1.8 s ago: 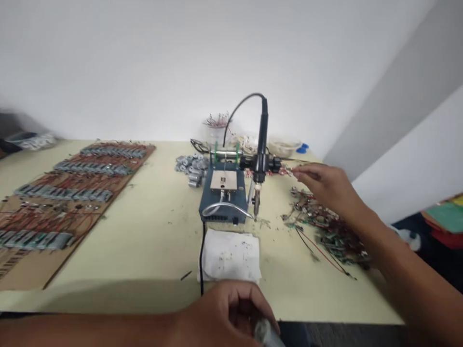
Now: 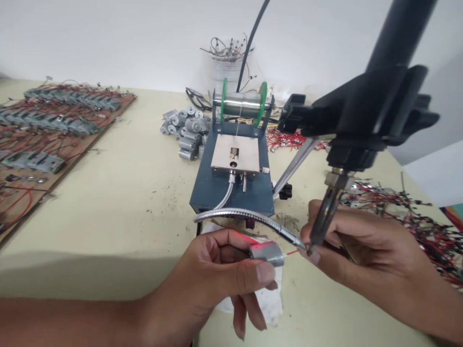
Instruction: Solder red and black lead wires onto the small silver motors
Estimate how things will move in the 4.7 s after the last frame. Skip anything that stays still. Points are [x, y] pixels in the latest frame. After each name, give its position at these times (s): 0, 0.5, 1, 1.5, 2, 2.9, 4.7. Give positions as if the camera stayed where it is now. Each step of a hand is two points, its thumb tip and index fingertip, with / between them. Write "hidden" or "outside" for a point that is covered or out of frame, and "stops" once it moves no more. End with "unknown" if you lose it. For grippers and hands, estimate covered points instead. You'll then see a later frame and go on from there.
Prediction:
small silver motor: [267, 254] [276, 247] [272, 244] [269, 245] [280, 251] [276, 250] outside
red lead wire with small end piece: [294, 253] [323, 239] [322, 238] [326, 235] [315, 247] [307, 248] hidden
left hand: [288, 267]/[266, 266] [290, 257]/[271, 252] [298, 259]/[267, 258] [298, 259]/[264, 251] [301, 266]/[278, 263] [298, 265]/[276, 268] outside
right hand: [299, 252]/[303, 254] [293, 247]/[293, 228] [301, 248]/[309, 246] [300, 243]/[309, 248] [306, 241]/[318, 249] [307, 249]/[318, 251] [341, 278]/[356, 289]

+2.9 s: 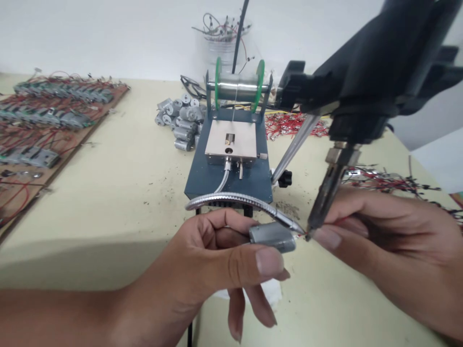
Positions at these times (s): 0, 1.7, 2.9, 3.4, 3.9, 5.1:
small silver motor: [273, 237] outside hidden outside [283, 284] [270, 251]
red lead wire with small end piece: [307, 234] hidden hidden hidden [355, 331] [326, 275]
red and black lead wire assembly: hidden [352, 290] hidden [352, 252] [406, 318] [342, 242]
left hand: [296, 251]/[273, 255] outside unknown
right hand: [306, 235]/[318, 238] [342, 264]/[357, 276] unknown

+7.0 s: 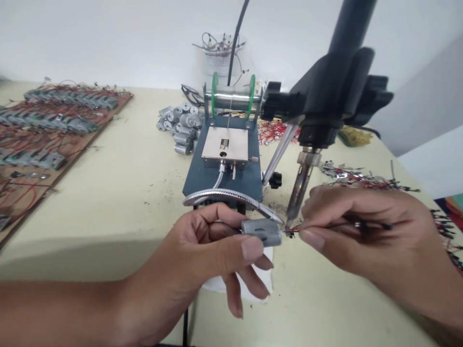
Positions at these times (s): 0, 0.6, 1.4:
right hand: [292, 242]/[309, 242] [293, 232]/[313, 236] [291, 239]/[311, 238]

